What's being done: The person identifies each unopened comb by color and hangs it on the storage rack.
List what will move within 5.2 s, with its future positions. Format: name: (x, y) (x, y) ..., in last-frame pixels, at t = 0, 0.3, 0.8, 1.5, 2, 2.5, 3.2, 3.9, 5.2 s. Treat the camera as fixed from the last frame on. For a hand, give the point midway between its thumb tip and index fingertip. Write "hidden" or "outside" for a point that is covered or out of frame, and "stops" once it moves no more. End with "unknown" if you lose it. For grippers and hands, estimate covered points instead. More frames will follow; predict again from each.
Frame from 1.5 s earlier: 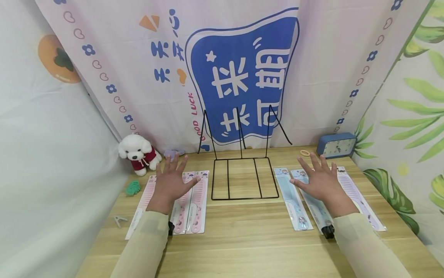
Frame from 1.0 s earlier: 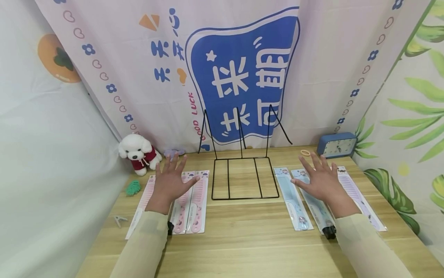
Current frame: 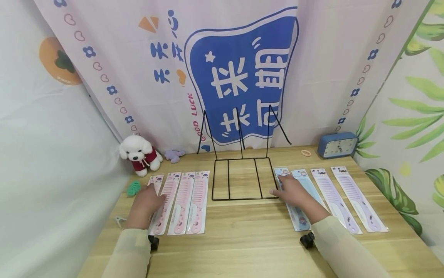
pink packaged comb: (146, 202) (146, 202) (147, 203) (147, 202) (145, 196) (156, 180) (180, 179) (184, 178) (206, 147)
left hand: (151, 189) (149, 193) (145, 201) (141, 200) (134, 189) (150, 170) (172, 176) (177, 174) (194, 141)
right hand: (268, 183) (266, 188) (266, 189) (265, 189) (265, 191) stops

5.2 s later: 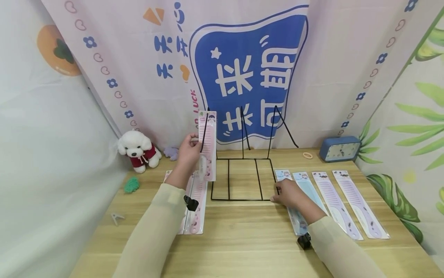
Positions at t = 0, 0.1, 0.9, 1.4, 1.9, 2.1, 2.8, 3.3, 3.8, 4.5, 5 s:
pink packaged comb: (207, 146) (208, 145) (212, 138) stops
pink packaged comb: (164, 207) (164, 207) (164, 207) (164, 207) (164, 207) (165, 201) (161, 201) (157, 189) (171, 173) (191, 180) (190, 178)
left hand: (195, 139) (196, 138) (200, 137) (192, 146) (160, 187) (158, 189) (155, 191) (149, 178) (164, 168) (182, 176) (180, 175)

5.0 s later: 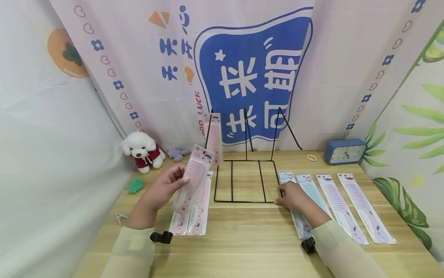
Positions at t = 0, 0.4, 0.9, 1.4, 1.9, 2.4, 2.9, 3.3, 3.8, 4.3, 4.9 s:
pink packaged comb: (194, 178) (198, 167) (204, 154) (209, 149) (215, 142) stops
pink packaged comb: (182, 215) (182, 215) (182, 215) (182, 215) (182, 215) (182, 215) (182, 215) (185, 202) (179, 200) (167, 186) (182, 177)
left hand: (184, 176) (186, 164) (193, 148) (197, 144) (201, 144) (200, 144) (197, 152) (179, 187) (170, 189) (159, 174) (175, 171)

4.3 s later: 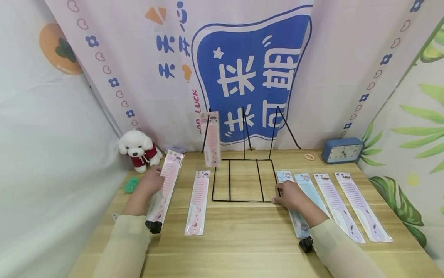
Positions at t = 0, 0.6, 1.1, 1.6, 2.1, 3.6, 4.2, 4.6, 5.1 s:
pink packaged comb: (164, 187) (182, 177) (192, 178) (191, 178) (203, 170) (213, 142) stops
left hand: (156, 174) (172, 171) (181, 171) (181, 171) (191, 161) (200, 143) (196, 159) (190, 183) (188, 195)

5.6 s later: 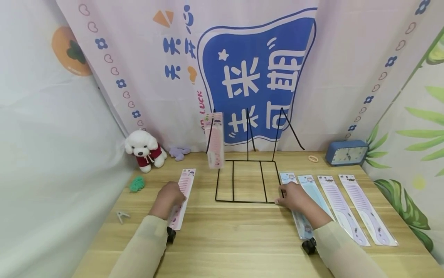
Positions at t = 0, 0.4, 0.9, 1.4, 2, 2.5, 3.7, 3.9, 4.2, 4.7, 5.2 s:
pink packaged comb: (182, 199) (181, 198) (175, 186) (186, 173) (201, 179) (203, 177) (215, 146) stops
left hand: (174, 196) (172, 195) (166, 180) (178, 173) (190, 180) (192, 176) (203, 153) (204, 153) (204, 154) stops

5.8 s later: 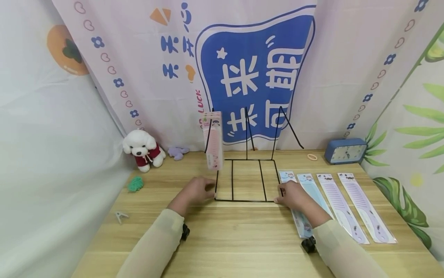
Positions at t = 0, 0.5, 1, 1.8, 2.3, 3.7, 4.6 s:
purple packaged comb: (366, 208) (366, 208) (366, 208) (366, 208) (366, 208) (366, 196) (302, 172)
right hand: (269, 196) (269, 194) (269, 197) (269, 192) (312, 177) (372, 191) (298, 179)

